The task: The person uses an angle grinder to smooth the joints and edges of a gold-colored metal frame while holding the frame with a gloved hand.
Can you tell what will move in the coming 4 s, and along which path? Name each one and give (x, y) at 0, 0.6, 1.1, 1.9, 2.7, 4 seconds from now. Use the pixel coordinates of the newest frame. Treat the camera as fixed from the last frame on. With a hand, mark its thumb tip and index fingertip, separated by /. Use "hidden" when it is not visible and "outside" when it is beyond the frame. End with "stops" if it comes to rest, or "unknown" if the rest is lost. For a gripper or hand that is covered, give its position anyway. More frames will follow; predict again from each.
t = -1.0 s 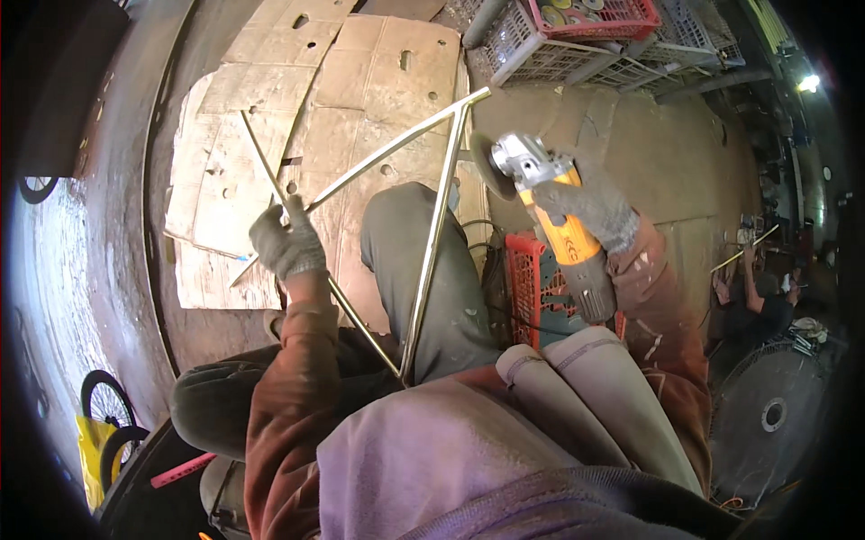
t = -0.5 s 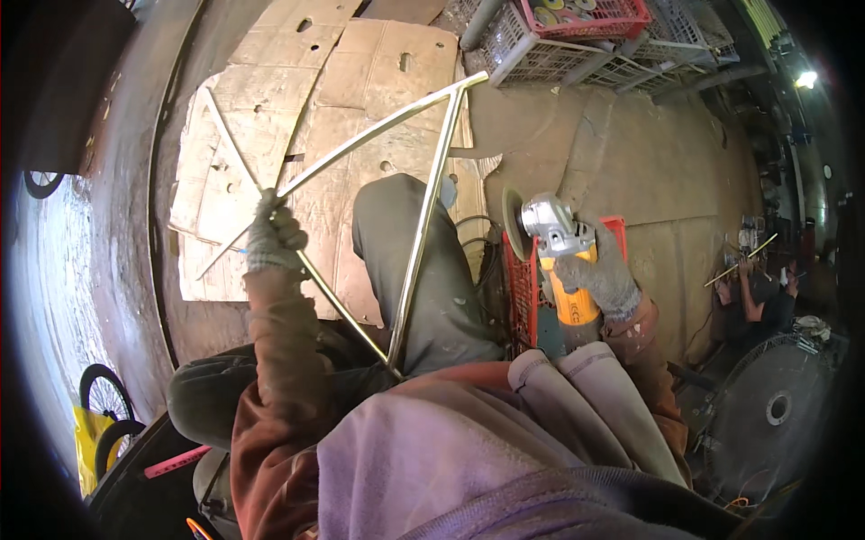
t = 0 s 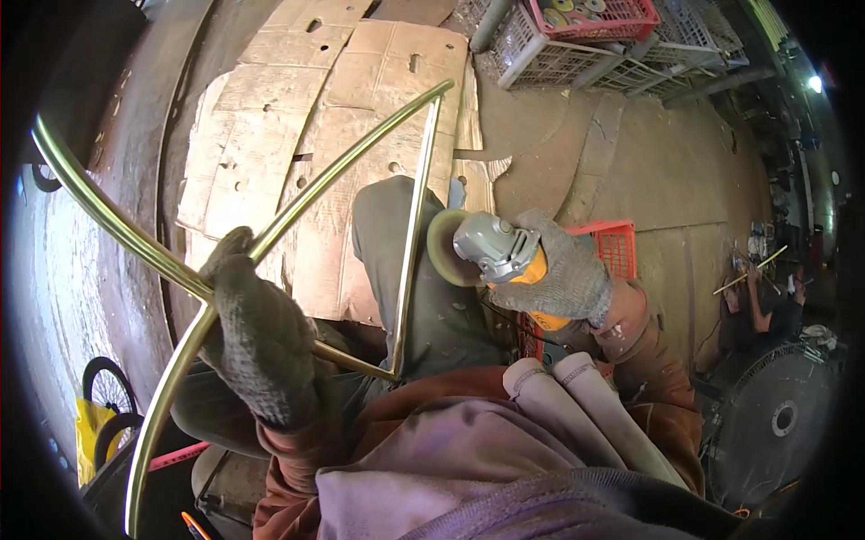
gold metal tube frame: (338, 167) (344, 173) (363, 170) (358, 166) (357, 160) (320, 162)
yellow angle grinder: (520, 265) (510, 178) (519, 172) (524, 155) (529, 173) (516, 184)
left hand: (235, 262)/(243, 231) (258, 279)/(247, 249) (278, 278)/(269, 244) (281, 281)/(269, 245) (251, 269)/(246, 238) (231, 234)/(239, 209)
right hand: (497, 299)/(512, 238) (473, 194)/(481, 169) (478, 181)/(486, 153) (478, 155)/(488, 134) (486, 186)/(486, 170) (475, 195)/(460, 160)

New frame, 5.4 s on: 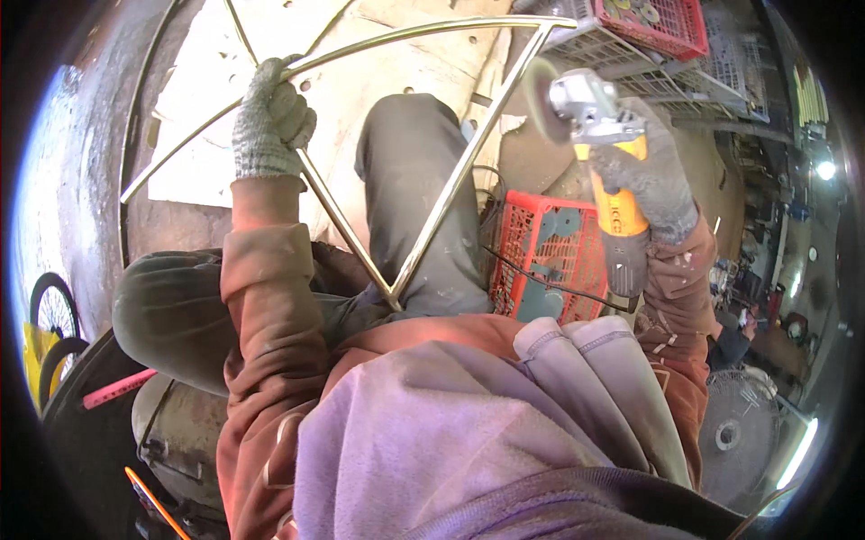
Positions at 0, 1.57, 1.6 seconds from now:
yellow angle grinder: (611, 169) (526, 229) (535, 217)
left hand: (269, 57)/(294, 56) (286, 83)/(289, 101) (286, 83)/(289, 101)
right hand: (585, 146)/(593, 118) (502, 253)/(505, 199) (508, 235)/(510, 185)

